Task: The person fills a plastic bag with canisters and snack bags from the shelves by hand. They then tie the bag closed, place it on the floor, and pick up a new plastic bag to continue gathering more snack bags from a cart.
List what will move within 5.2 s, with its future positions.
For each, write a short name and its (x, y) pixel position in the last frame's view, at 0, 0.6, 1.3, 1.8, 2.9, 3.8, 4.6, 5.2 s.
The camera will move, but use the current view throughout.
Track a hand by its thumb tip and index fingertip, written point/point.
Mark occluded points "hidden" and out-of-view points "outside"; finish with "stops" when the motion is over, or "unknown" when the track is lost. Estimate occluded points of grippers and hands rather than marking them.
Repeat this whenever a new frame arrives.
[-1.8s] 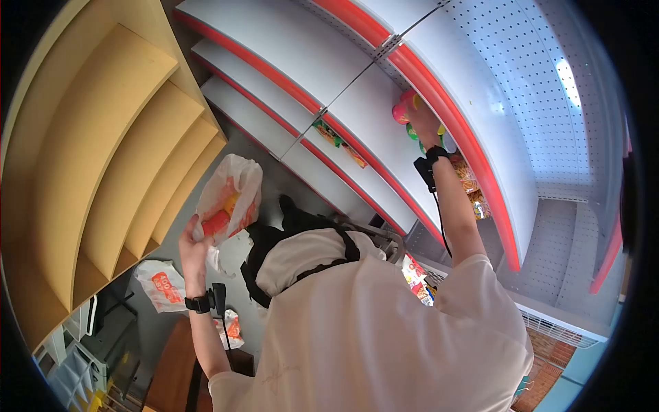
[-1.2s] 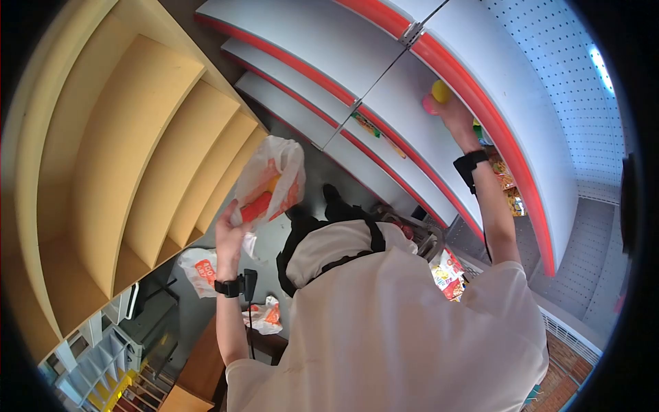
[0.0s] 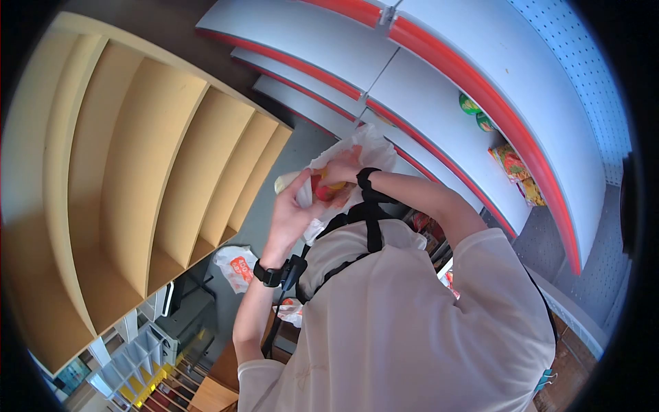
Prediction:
white plastic bag with orange print: (345, 170) (314, 175) (285, 192) (290, 195) (331, 167) (346, 164) (330, 175) (304, 182)
pink canister with yellow lid: (326, 190) (305, 192) hidden hidden hidden hidden hidden hidden
pink canister with yellow lid: hidden (451, 73) (451, 73) (453, 72) (322, 173) (320, 197) (328, 186) (304, 196)
left hand: (320, 208)/(312, 170) (285, 221)/(277, 190) (269, 233)/(255, 211) (269, 241)/(258, 217) (304, 213)/(291, 177) (325, 212)/(315, 175) (294, 222)/(291, 184) (270, 223)/(267, 188)
right hand: (321, 189)/(326, 175) (316, 182)/(312, 178) (456, 68)/(463, 60) (468, 65)/(475, 58) (324, 183)/(321, 153) (312, 213)/(320, 213) (324, 194)/(332, 189) (468, 91)/(477, 85)

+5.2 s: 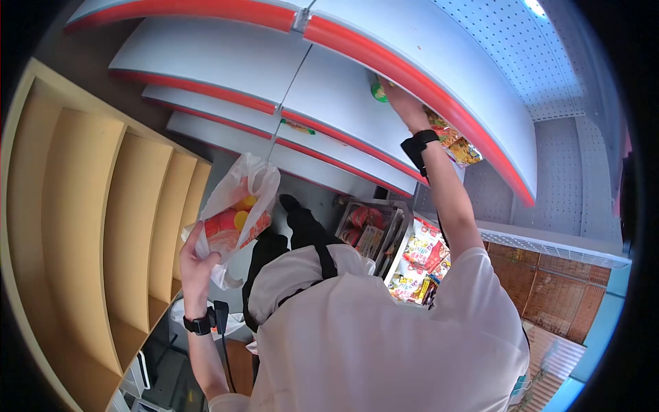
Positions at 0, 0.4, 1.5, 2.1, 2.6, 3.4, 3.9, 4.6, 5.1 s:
white plastic bag with orange print: (239, 206) (227, 215) (256, 190) (282, 184) (269, 192) (258, 198) (237, 209) (229, 211) (219, 216)
green canister with yellow lid: (380, 91) (382, 89) (256, 190) (251, 224) (241, 222) (226, 223) (222, 227) (212, 231) (206, 236)
left hand: (217, 258)/(204, 222) (202, 264)/(187, 233) (239, 232)/(219, 195) (257, 230)/(236, 194) (250, 247)/(228, 211) (237, 256)/(213, 221) (225, 259)/(204, 230) (210, 263)/(191, 237) (206, 270)/(183, 245)
right hand: (381, 78)/(388, 71) (385, 86)/(397, 75) (263, 201)/(246, 172) (257, 232)/(247, 211) (238, 232)/(235, 216) (235, 239)/(226, 231) (349, 103)/(352, 86) (397, 86)/(405, 79) (396, 76)/(404, 69)

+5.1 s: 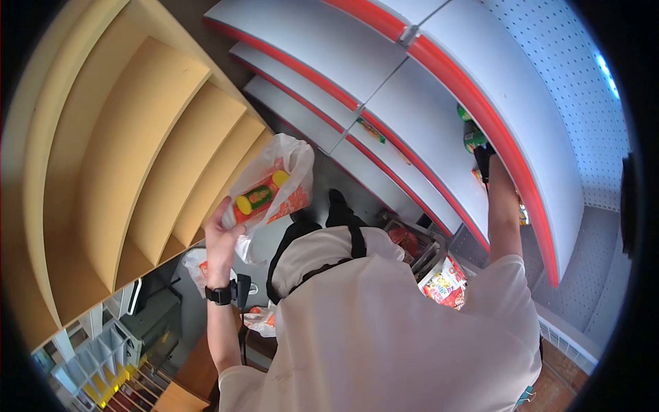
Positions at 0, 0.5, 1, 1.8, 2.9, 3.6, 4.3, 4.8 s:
white plastic bag with orange print: (274, 185) (280, 187) (310, 174) (324, 169) (299, 179) (287, 183) (274, 188) (291, 179)
green canister with yellow lid: (253, 199) (258, 199) (288, 184) (291, 177) (275, 187) (267, 196) (252, 203) (269, 190)
green canister with yellow lid: (465, 111) (439, 102) (319, 179) (294, 194) (303, 198) hidden hidden hidden
short green chip can with clear lid: (474, 138) (474, 138) (474, 138) (474, 138) (474, 138) (474, 138) (474, 142) (412, 148)
left hand: (242, 229)/(229, 199) (254, 225)/(239, 195) (278, 216)/(268, 179) (280, 208)/(270, 170) (260, 219)/(250, 182) (252, 223)/(240, 192) (249, 224)/(236, 197) (266, 216)/(254, 185)
right hand: (476, 115)/(485, 111) (447, 104)/(455, 93) (324, 188)/(324, 159) (291, 201)/(289, 191) (301, 192)/(296, 182) (472, 119)/(483, 111) (477, 128)/(491, 122) (409, 155)/(406, 135)

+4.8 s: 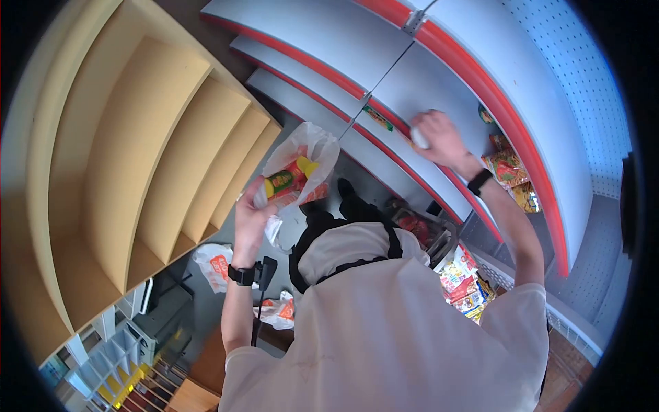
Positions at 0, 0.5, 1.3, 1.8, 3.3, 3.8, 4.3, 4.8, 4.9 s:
white plastic bag with orange print: (301, 170) (316, 166) (321, 166) (295, 177) (272, 186) (268, 205) (263, 208) (265, 215) (268, 218)
green canister with yellow lid: (278, 182) (298, 176) (295, 181) (279, 195) (251, 196) (243, 212) (237, 212) (245, 220) (246, 224)
short green chip can with clear lid: (422, 135) (323, 170) (313, 172) hidden hidden hidden hidden hidden hidden
short green chip can with clear lid: (486, 113) (486, 113) (486, 113) (486, 113) (286, 201) (270, 214) (261, 214) (267, 220) (267, 223)
left hand: (276, 208)/(263, 178) (295, 200)/(284, 166) (284, 210)/(273, 172) (269, 220)/(260, 191) (251, 226)/(241, 189) (239, 240)/(233, 199) (218, 262)/(211, 223) (221, 265)/(213, 231) (225, 264)/(219, 233)
right hand: (418, 143)/(415, 122) (326, 179)/(310, 165) (310, 180)/(297, 168) (480, 92)/(490, 81) (275, 187)/(286, 171) (270, 205)/(283, 204) (311, 194)/(317, 179) (336, 182)/(337, 181) (332, 182)/(330, 183)

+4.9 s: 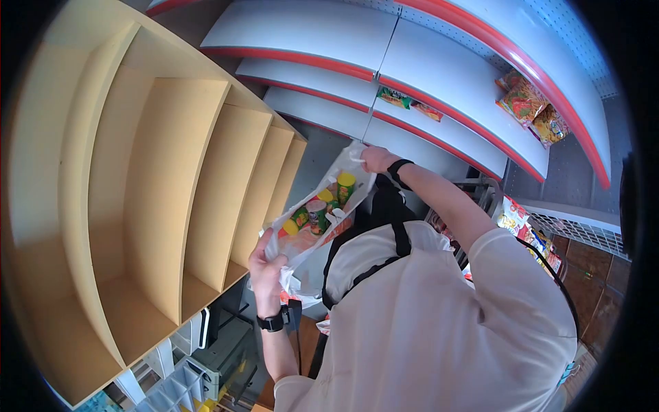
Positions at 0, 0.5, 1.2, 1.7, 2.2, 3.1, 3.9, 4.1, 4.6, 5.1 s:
white plastic bag with orange print: (317, 209) (321, 222) (339, 284) (352, 318) (329, 334) (303, 348) (305, 324) (311, 317) (318, 314) (312, 310)
green canister with yellow lid: (297, 220) (316, 228) (331, 294) (343, 326) (318, 343) hidden hidden hidden hidden hidden
green canister with yellow lid: (345, 186) (346, 221) (348, 266) (363, 299) (333, 322) hidden hidden hidden hidden hidden
short green chip can with clear lid: (317, 215) (330, 215) (341, 279) (355, 312) (328, 333) hidden hidden hidden hidden hidden
left hand: (283, 259)/(271, 230) (302, 263)/(302, 253) (334, 309)/(329, 304) (332, 349)/(333, 342) (325, 359)/(323, 352) (320, 355)/(312, 342) (322, 342)/(315, 334) (327, 338)/(321, 330) (335, 334)/(328, 325) (327, 334)/(320, 327)
right hand: (369, 166)/(368, 168) (334, 202)/(333, 200) (353, 265)/(349, 258) (361, 280)/(357, 275) (341, 309)/(346, 306) (323, 350)/(308, 331) (328, 316)/(319, 313) (332, 311)/(324, 308) (336, 310)/(329, 306) (332, 300)/(322, 297)

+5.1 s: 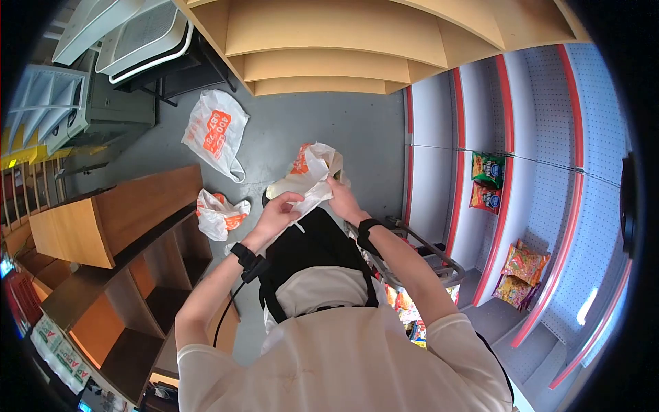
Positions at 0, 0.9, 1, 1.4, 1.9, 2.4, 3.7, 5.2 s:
white plastic bag with orange print: (309, 177) (298, 159) (297, 160) (284, 157) (278, 140) (280, 134) (204, 112) (218, 123)
empty white plastic bag with orange print: (216, 132) (216, 132) (216, 132) (216, 132) (216, 132) (216, 132) (174, 146) (211, 155)
left hand: (299, 214)/(303, 200) (233, 195)/(235, 192) (232, 195)/(234, 192) (231, 181)/(233, 179) (237, 176)/(236, 176) (235, 171)/(235, 172) (203, 227)/(207, 221) (203, 226)/(209, 221)
right hand: (328, 192)/(325, 179) (324, 180)/(326, 169) (323, 182)/(325, 170) (309, 168)/(309, 158) (291, 135)/(295, 138) (290, 126)/(296, 128) (218, 110)/(218, 102) (233, 151)/(233, 142)

